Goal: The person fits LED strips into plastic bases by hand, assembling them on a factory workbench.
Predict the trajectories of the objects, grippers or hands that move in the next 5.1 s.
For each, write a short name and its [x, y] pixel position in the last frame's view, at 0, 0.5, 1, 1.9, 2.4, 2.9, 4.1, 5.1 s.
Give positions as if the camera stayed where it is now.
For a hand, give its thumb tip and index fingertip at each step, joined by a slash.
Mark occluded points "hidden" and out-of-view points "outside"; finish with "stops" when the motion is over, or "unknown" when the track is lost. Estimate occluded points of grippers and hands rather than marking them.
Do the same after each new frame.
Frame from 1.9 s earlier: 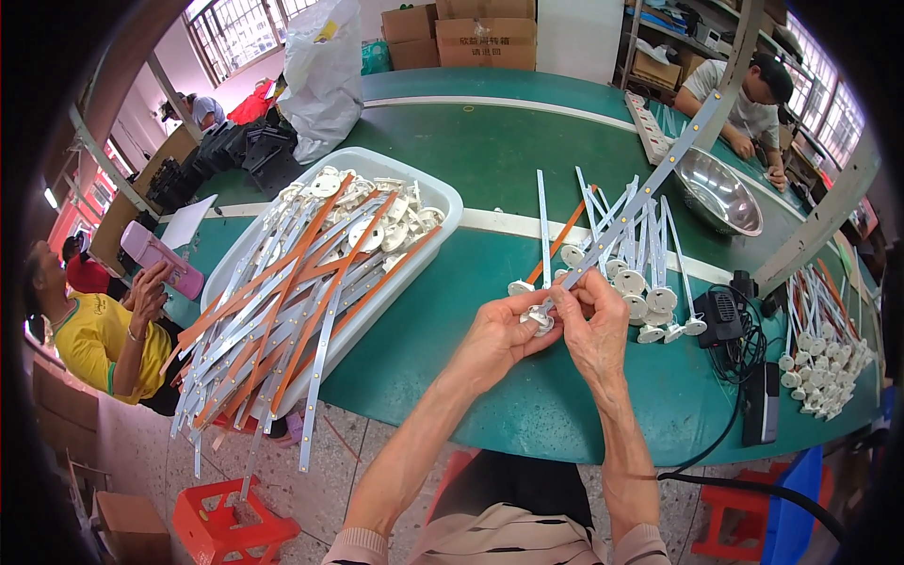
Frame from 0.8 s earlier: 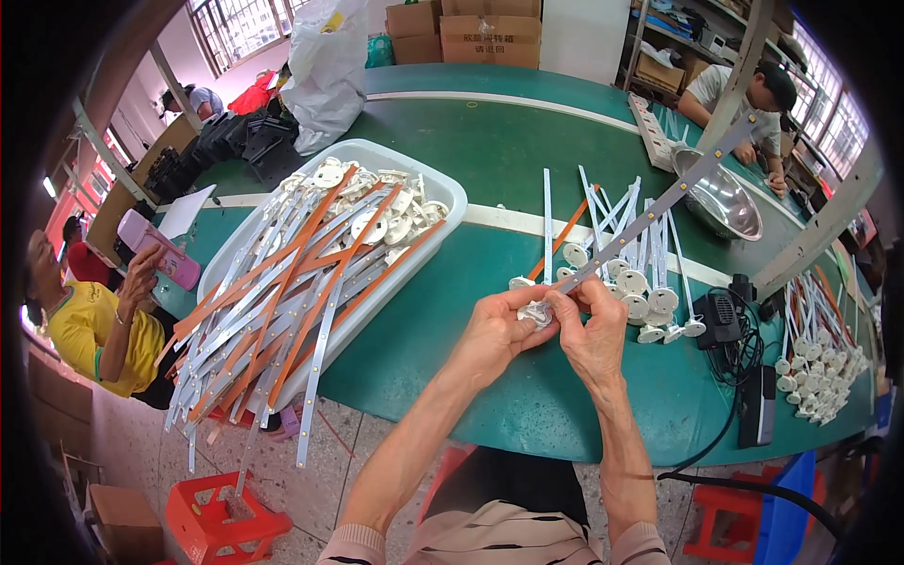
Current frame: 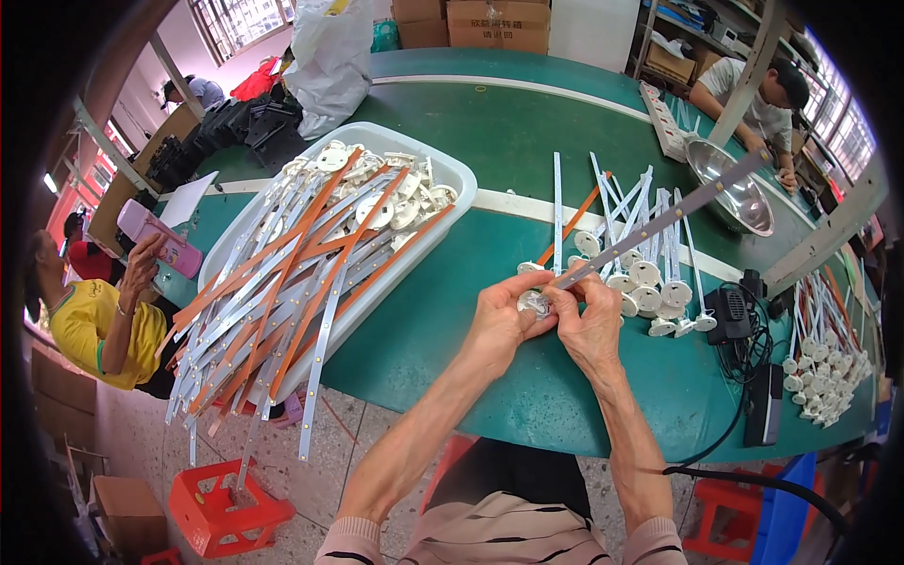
white LED strip with round plastic base: [653, 227] [638, 209] [646, 215] [641, 216] [647, 197] [640, 195] [645, 193] [620, 176]

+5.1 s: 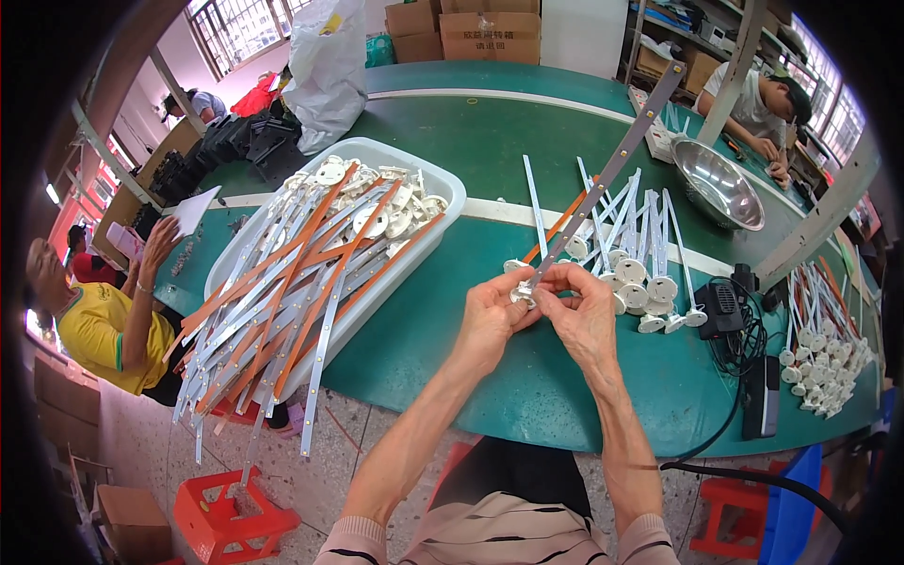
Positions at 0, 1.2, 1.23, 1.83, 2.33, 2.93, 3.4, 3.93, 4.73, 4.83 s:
white LED strip with round plastic base: [603, 181] [627, 158] [623, 161] hidden hidden hidden hidden hidden hidden hidden
orange-backed LED strip with round plastic base: [297, 264] [297, 264] [297, 264] [297, 264] [300, 287] [530, 35] [628, 155] [641, 185] [663, 204] [659, 200]
left hand: [529, 301]/[537, 272] [545, 296]/[521, 250] [547, 297]/[524, 251] [554, 297]/[533, 253] [568, 304]/[544, 255] [517, 278]/[509, 249] [495, 263]/[503, 250] [540, 294]/[532, 257] [538, 292]/[547, 277] [538, 292]/[548, 279]
right hand: [541, 291]/[540, 278] [608, 214]/[627, 189] [607, 218]/[624, 193] [525, 208]/[527, 194] [360, 199]/[341, 192] [459, 134]/[461, 132] [558, 221]/[554, 220] [567, 240]/[564, 229] [576, 253]/[566, 235] [573, 255]/[563, 236]

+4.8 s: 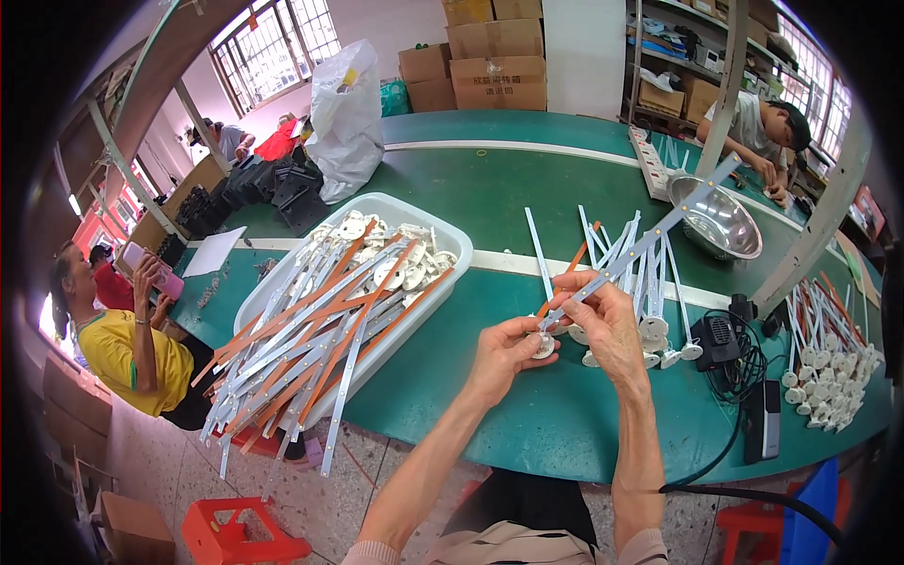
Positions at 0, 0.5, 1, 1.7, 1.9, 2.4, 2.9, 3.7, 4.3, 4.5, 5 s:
orange-backed LED strip with round plastic base: [643, 244] [640, 253] [631, 236] [620, 236] [617, 234] [606, 228] [598, 241] [608, 246] [601, 240] [604, 243] [600, 235]
left hand: [538, 335]/[549, 323] [538, 334]/[549, 327] [543, 339]/[545, 331] [540, 339]/[543, 337] [543, 340]/[545, 331] [549, 354]/[553, 330] [546, 352]/[545, 325] [537, 336]/[543, 313] [538, 337]/[548, 317] [538, 340]/[548, 318] [529, 344]/[542, 323]
right hand: [567, 301]/[558, 284] [554, 307]/[553, 289] [555, 307]/[552, 289] [554, 312]/[547, 300] [555, 315]/[548, 306] [555, 327]/[551, 324] [551, 331]/[547, 327] [549, 319]/[544, 315] [549, 320]/[546, 317] [548, 322]/[545, 319] [541, 322]/[538, 319]

